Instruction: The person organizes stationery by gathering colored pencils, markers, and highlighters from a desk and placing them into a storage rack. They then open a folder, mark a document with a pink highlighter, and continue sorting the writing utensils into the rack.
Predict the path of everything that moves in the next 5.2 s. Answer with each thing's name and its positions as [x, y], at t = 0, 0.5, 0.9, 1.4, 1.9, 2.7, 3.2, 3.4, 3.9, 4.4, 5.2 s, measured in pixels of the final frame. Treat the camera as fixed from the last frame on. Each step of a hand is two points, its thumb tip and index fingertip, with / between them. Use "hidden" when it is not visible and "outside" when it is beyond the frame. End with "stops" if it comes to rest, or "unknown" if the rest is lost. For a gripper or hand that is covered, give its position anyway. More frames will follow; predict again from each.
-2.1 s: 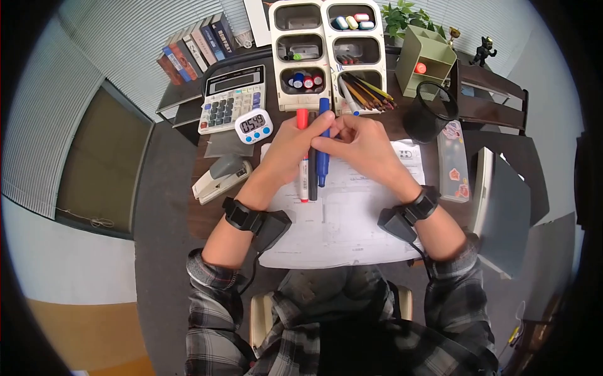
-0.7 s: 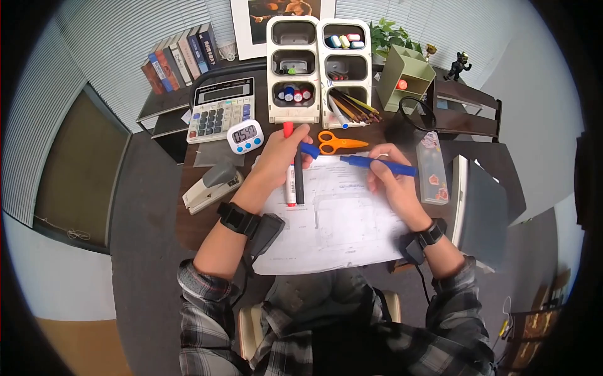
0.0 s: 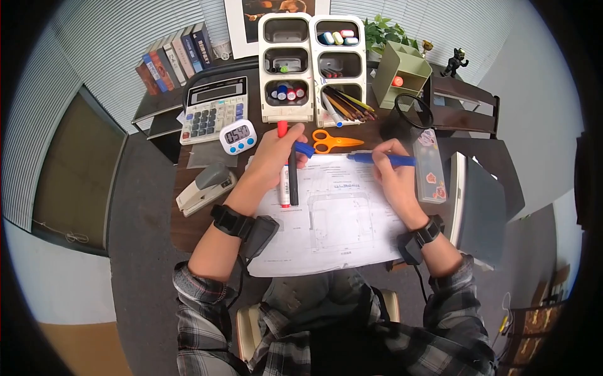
blue marker: [382, 159] [382, 160] [383, 156] [379, 152] [375, 156] [386, 150] [385, 151] [388, 150] [385, 156] [375, 158] [370, 156]
red and white marker: [284, 164] [284, 165] [285, 165] [284, 162] [290, 165] [289, 165] [291, 166] [291, 169] [290, 168] [295, 171] [299, 174]
black marker: [292, 167] [293, 167] [293, 168] [293, 162] [299, 164] [298, 163] [299, 164] [299, 169] [299, 167] [305, 171] [309, 175]
blue marker cap: [303, 149] [305, 148] [306, 148] [313, 137] [322, 140] [311, 136] [312, 134] [325, 138] [326, 138] [334, 148] [336, 148]
left hand: [302, 123]/[304, 141] [304, 122]/[306, 139] [304, 123]/[306, 139] [304, 126]/[311, 127] [311, 132]/[316, 127] [302, 114]/[310, 130] [311, 128]/[318, 125] [321, 137]/[327, 131] [317, 131]/[323, 132] [328, 140]/[331, 140] [333, 143]/[336, 140]
right hand: [374, 155]/[376, 157] [375, 152]/[376, 156] [379, 145]/[379, 157] [381, 150]/[376, 147] [382, 155]/[376, 148] [394, 149]/[388, 143] [390, 152]/[387, 143] [391, 152]/[389, 143] [392, 154]/[387, 147] [385, 158]/[381, 151] [378, 156]/[374, 150]

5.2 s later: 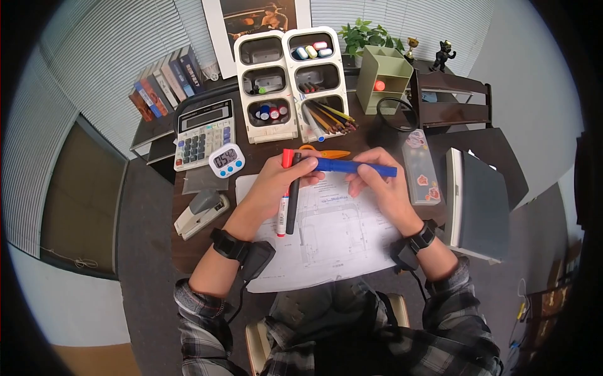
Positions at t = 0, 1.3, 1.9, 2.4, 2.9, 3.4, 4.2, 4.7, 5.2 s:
blue marker: [352, 167] [351, 174] [330, 183] [335, 177] [337, 183] [327, 174] [270, 47] [266, 47] [270, 49]
red and white marker: [285, 193] [284, 197] [283, 196] [283, 196] [285, 200] [281, 195] [281, 185] [288, 181] [289, 181]
black marker: [294, 193] [294, 196] [292, 199] [293, 197] [296, 203] [291, 198] [293, 185] [298, 179] [298, 176]
blue marker cap: [318, 164] [317, 168] [303, 166] [307, 164] [310, 169] [302, 157] [240, 46] [252, 58] [257, 57]
left hand: [314, 159]/[318, 155] [313, 160]/[318, 166] [314, 165]/[316, 166] [315, 162]/[319, 159] [318, 167]/[314, 178] [309, 155]/[306, 167] [292, 149]/[304, 148] [292, 149]/[299, 142] [292, 150]/[295, 143]
right hand: [361, 166]/[356, 161] [368, 175]/[358, 171] [333, 193]/[338, 194] [337, 186]/[343, 184] [339, 193]/[349, 187] [329, 182]/[335, 176] [272, 50]/[276, 37] [262, 52]/[267, 41] [272, 48]/[278, 41]

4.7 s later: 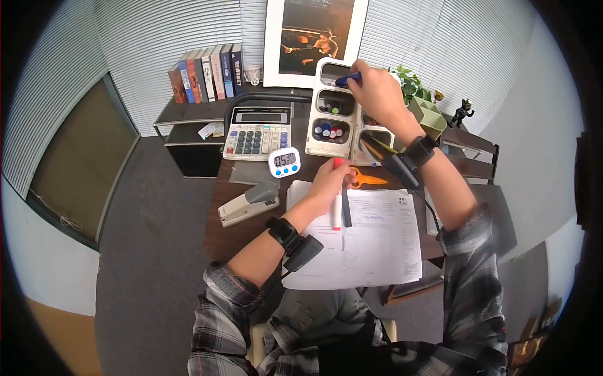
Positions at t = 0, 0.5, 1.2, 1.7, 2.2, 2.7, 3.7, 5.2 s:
blue marker: [355, 77] [355, 79] [371, 160] [377, 174] [380, 191] [377, 194] [350, 138] [353, 83]
blue marker cap: [341, 82] [342, 82] [354, 142] [392, 158] hidden hidden [332, 116] hidden
left hand: [348, 167]/[351, 163] [347, 168]/[347, 163] [360, 175]/[362, 159] [378, 188]/[371, 184] [382, 202]/[369, 190] [377, 206]/[362, 195] [356, 155]/[356, 155] [339, 173]/[329, 156]
right hand: [352, 80]/[357, 73] [358, 79]/[362, 75] [401, 177]/[390, 174] [412, 154]/[399, 151] [399, 181]/[401, 186] [389, 186]/[391, 188] [368, 164]/[371, 157] [359, 88]/[365, 77]

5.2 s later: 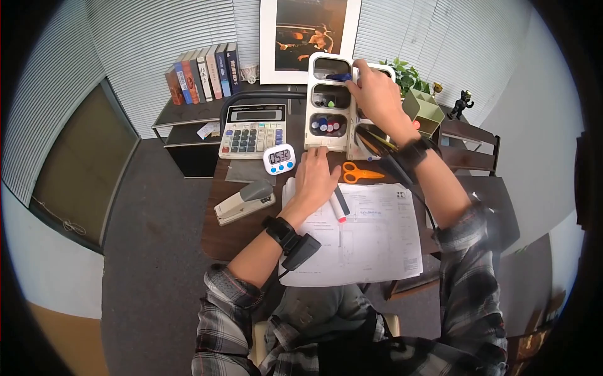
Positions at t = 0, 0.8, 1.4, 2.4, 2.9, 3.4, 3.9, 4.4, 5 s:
red and white marker: [329, 193] [326, 191] [344, 186] [337, 177] [328, 175] [327, 179] [321, 177] [325, 177] [322, 173]
black marker: [334, 188] [339, 179] [349, 162] [342, 170] [335, 169] [336, 169] [333, 165] [332, 160] [328, 158]
left hand: [335, 168]/[324, 151] [326, 145]/[330, 144] [333, 153]/[344, 153] [328, 143]/[337, 147] [323, 140]/[331, 144] [325, 141]/[332, 147] [322, 140]/[326, 149] [320, 138]/[329, 142] [315, 136]/[321, 141]
right hand: [352, 82]/[357, 71] [331, 183]/[337, 191] [343, 172]/[335, 177] [344, 166]/[336, 185] [343, 169]/[342, 191] [339, 176]/[341, 191] [339, 177]/[338, 189] [340, 172]/[339, 185] [338, 175]/[338, 184]

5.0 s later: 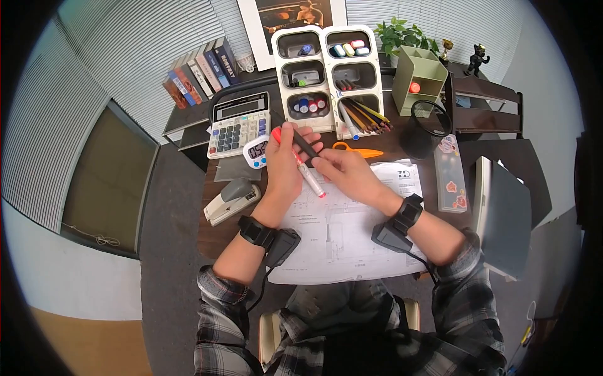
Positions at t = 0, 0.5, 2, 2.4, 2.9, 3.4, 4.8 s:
red and white marker: [299, 163] [296, 161] [296, 160] [298, 162] [308, 171] [305, 165] [338, 166]
black marker: [303, 145] [299, 139] [300, 138] [305, 137] [304, 143] [291, 144] [304, 151]
left hand: [284, 123]/[297, 126] [283, 121]/[295, 124] [285, 118]/[297, 121] [287, 119]/[301, 120] [294, 125]/[315, 126] [271, 119]/[289, 131] [318, 134]/[330, 137]
right hand: [316, 162]/[321, 171] [316, 161]/[323, 170] [318, 159]/[323, 168] [320, 160]/[327, 171] [315, 168]/[324, 180] [311, 177]/[312, 171] [332, 144]/[326, 165]

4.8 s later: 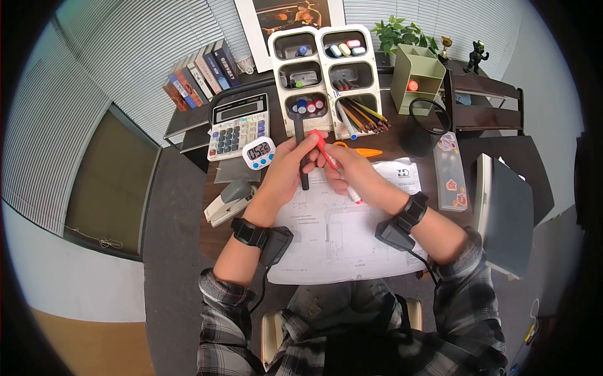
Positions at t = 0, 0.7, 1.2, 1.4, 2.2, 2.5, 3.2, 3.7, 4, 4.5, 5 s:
red and white marker: [336, 166] [336, 154] [329, 150] [333, 157] [314, 150] [315, 144] [312, 146] [311, 147] [307, 150] [322, 171] [327, 168]
black marker: [301, 151] [295, 148] [289, 143] [293, 145] [291, 148] [295, 147] [301, 147] [302, 152] [299, 154] [312, 165] [314, 166]
left hand: [315, 135]/[328, 137] [313, 129]/[322, 135] [308, 122]/[317, 126] [308, 124]/[317, 129] [283, 120]/[303, 125] [283, 125]/[304, 126] [301, 126]/[312, 123] [305, 129]/[311, 122] [305, 130]/[316, 131] [337, 152]/[337, 150] [339, 151]/[345, 153]
right hand: [329, 145]/[323, 165] [324, 140]/[323, 161] [321, 134]/[322, 156] [330, 138]/[325, 163] [325, 147]/[317, 171] [320, 152]/[316, 166] [312, 170]/[316, 177] [310, 174]/[317, 181] [315, 165]/[316, 159] [338, 125]/[336, 137] [335, 129]/[335, 141]

